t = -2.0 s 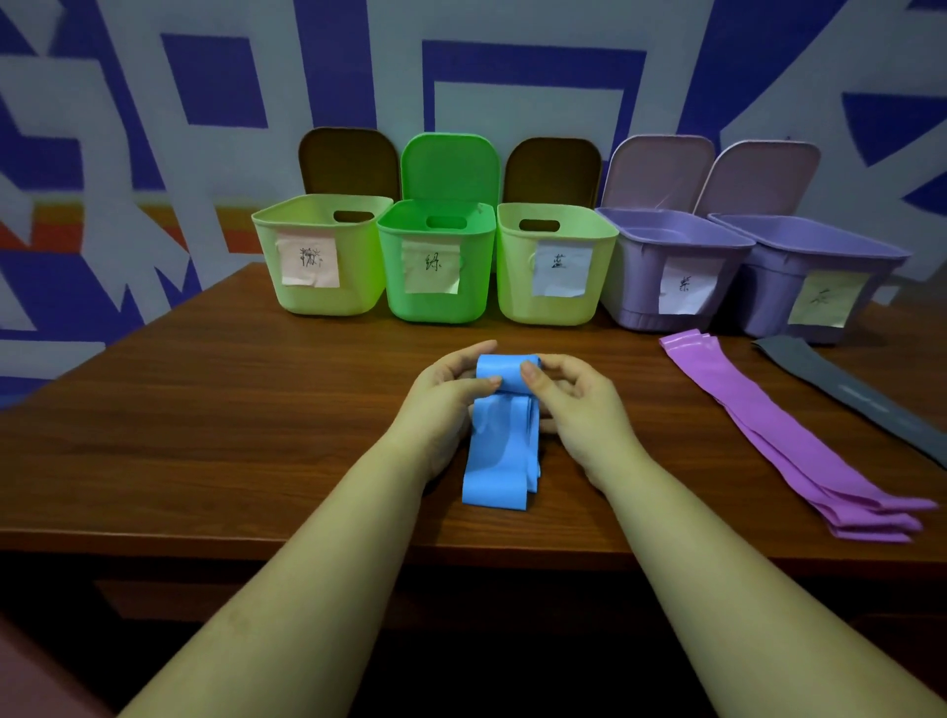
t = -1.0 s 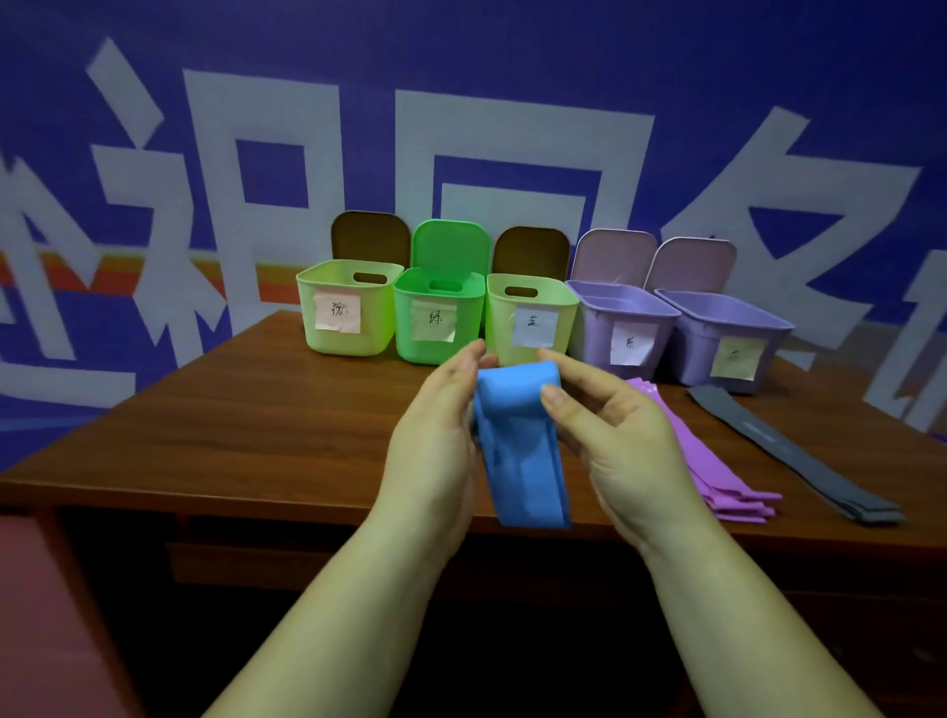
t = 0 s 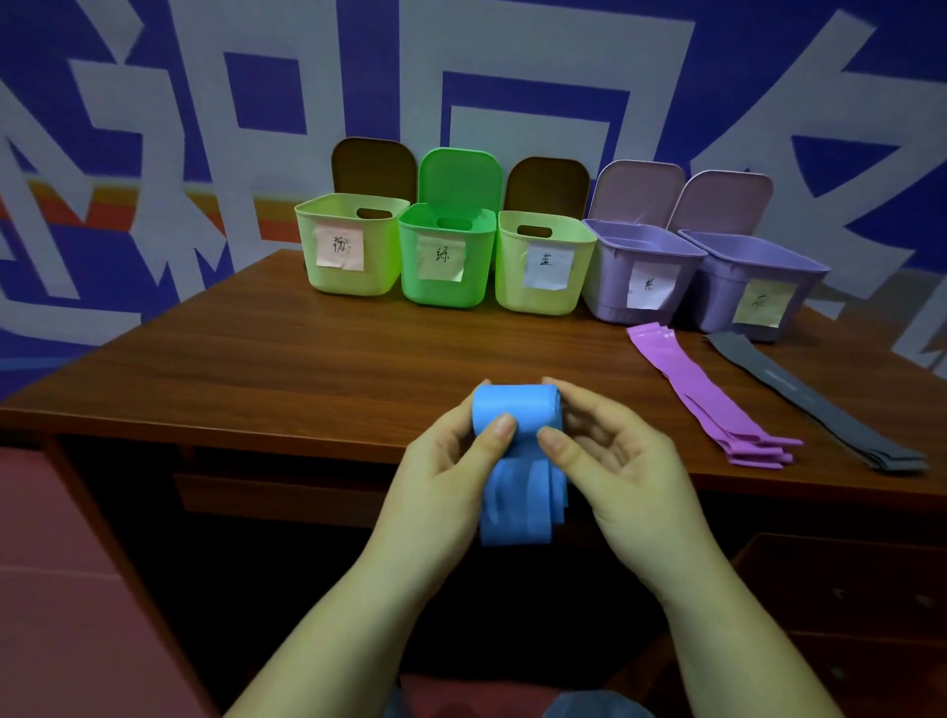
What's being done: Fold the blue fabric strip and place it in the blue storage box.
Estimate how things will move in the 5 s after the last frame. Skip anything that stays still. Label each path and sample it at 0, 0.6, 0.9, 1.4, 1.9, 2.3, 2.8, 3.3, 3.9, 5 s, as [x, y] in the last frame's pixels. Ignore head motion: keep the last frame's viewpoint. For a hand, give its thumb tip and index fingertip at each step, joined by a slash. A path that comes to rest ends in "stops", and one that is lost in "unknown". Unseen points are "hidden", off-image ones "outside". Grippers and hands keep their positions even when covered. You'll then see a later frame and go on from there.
blue fabric strip: [519, 456] [511, 463] [513, 493] [517, 483] [539, 495] [518, 510] [520, 512] [523, 515] [523, 521] [505, 516]
left hand: [511, 420]/[525, 387] [510, 450]/[508, 387] [521, 467]/[533, 438] [573, 525]/[595, 518] [548, 499]/[583, 527] [532, 516]/[555, 540] unknown
right hand: [544, 443]/[545, 387] [527, 475]/[525, 412] [542, 451]/[510, 441] [541, 431]/[519, 431] [575, 418]/[545, 457] [532, 441]/[511, 477] unknown

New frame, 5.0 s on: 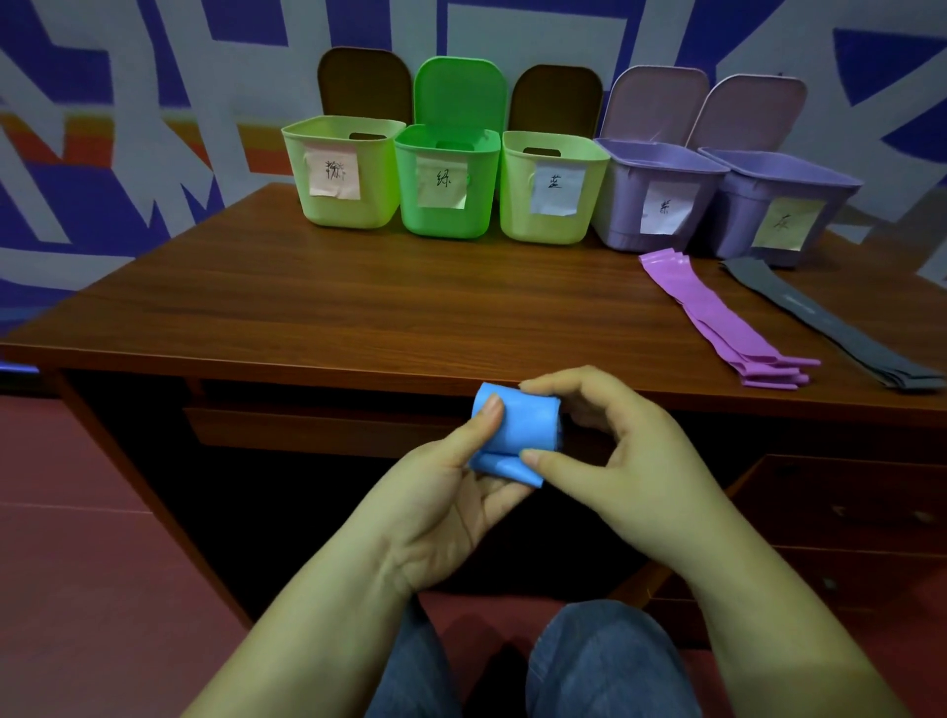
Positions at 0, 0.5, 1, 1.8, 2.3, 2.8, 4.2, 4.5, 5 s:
blue fabric strip: [516, 429] [519, 419] [520, 403] [537, 357] [535, 290] [531, 286] [574, 26] outside [571, 55]
right hand: [523, 461]/[517, 393] [531, 435]/[520, 386] [548, 402]/[538, 385] [569, 381]/[554, 331] [565, 291]/[541, 286] [568, 271]/[521, 293] [583, 11]/[579, 33] outside [591, 54]/[593, 23]

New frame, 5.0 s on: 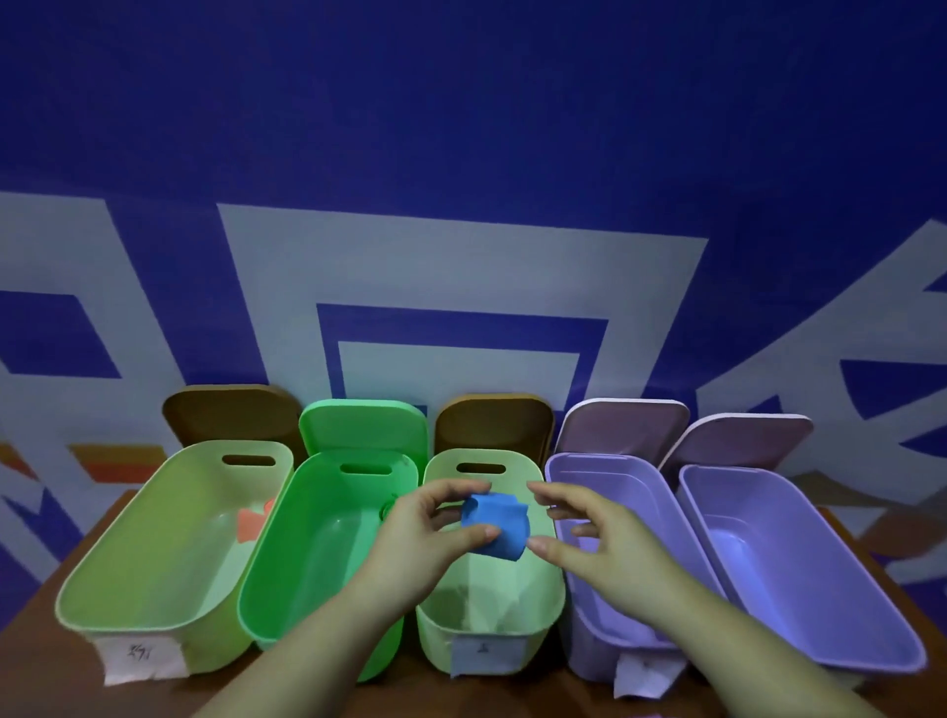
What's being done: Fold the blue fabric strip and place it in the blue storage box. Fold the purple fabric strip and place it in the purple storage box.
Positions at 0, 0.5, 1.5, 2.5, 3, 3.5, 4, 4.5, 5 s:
blue fabric strip: [496, 526] [508, 520] [520, 520] [516, 524] [503, 544] stops
left hand: [496, 535]/[491, 492] [508, 517]/[505, 491] [515, 517]/[519, 495] [506, 518]/[517, 470] outside/[623, 673] outside outside outside outside
right hand: [525, 542]/[526, 483] [522, 524]/[519, 473] [518, 524]/[511, 482] [534, 543]/[551, 463] outside/[644, 666] outside outside outside outside

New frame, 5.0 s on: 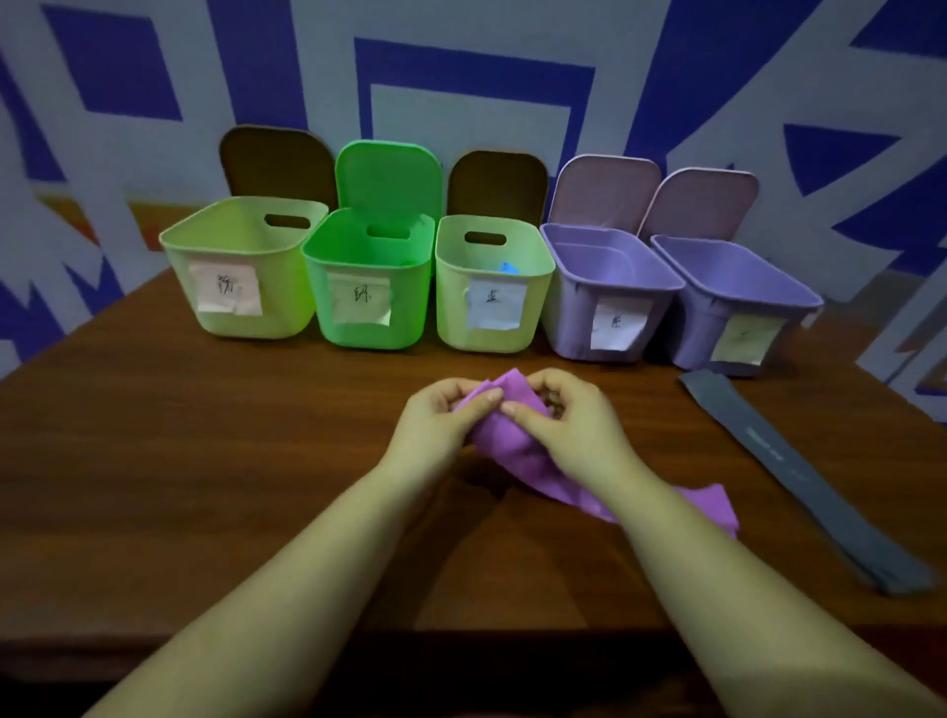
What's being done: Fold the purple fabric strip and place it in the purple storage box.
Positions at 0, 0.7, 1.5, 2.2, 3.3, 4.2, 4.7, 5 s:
purple fabric strip: [570, 486] [489, 553] [437, 644] [474, 709] outside outside [468, 697] [471, 685]

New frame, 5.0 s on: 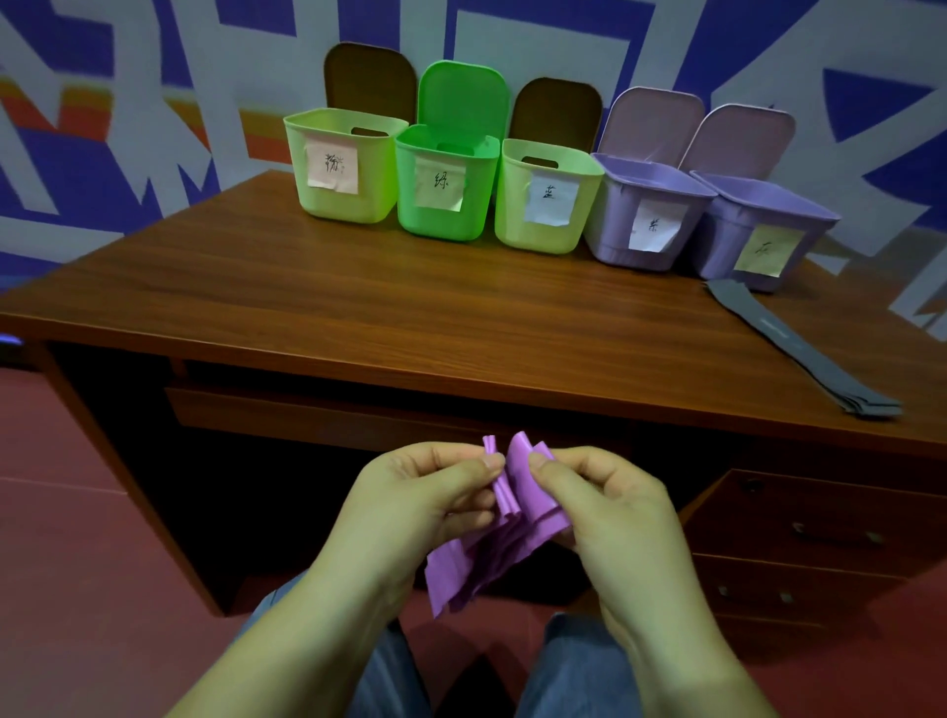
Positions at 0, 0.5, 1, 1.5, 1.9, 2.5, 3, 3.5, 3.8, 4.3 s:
purple fabric strip: [496, 537] [482, 552] [483, 553] [477, 555] [484, 571] [481, 573] [478, 568] [472, 557] [457, 580] [452, 579]
left hand: [502, 464]/[505, 464] [503, 465]/[512, 470] [505, 463]/[507, 466] [503, 469]/[502, 474] [501, 483]/[501, 483] [507, 482]/[511, 483] [500, 481]/[508, 483] [475, 468]/[506, 472] [505, 543]/[500, 455] [522, 499]/[540, 536]
right hand: [524, 459]/[512, 459] [506, 472]/[494, 468] [515, 463]/[503, 459] [505, 480]/[486, 469] [531, 474]/[512, 475] [512, 474]/[491, 462] [492, 475]/[479, 463] [495, 498]/[488, 455] [479, 499]/[448, 465] [475, 449]/[456, 412]

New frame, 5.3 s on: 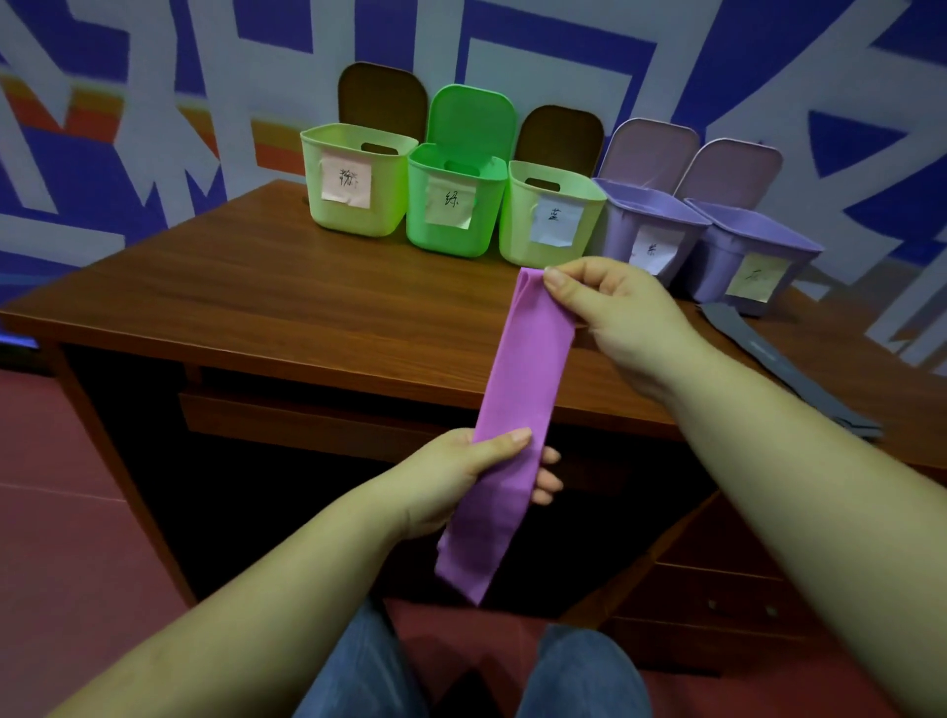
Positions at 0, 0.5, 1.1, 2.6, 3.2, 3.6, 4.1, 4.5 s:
purple fabric strip: [511, 422] [503, 424] [489, 416] [486, 398] stops
left hand: [532, 436]/[557, 458] [521, 464]/[537, 481] [504, 413]/[527, 443] [507, 301]/[508, 295] [495, 292]/[500, 289] [499, 275]/[495, 300] [495, 293]/[497, 295] [493, 293]/[497, 291]
right hand: [539, 276]/[536, 286] [534, 262]/[526, 274] [503, 290]/[505, 305] [507, 301]/[504, 304] [508, 291]/[505, 290] [510, 295]/[511, 290] [503, 300]/[504, 293] [509, 288]/[498, 300]

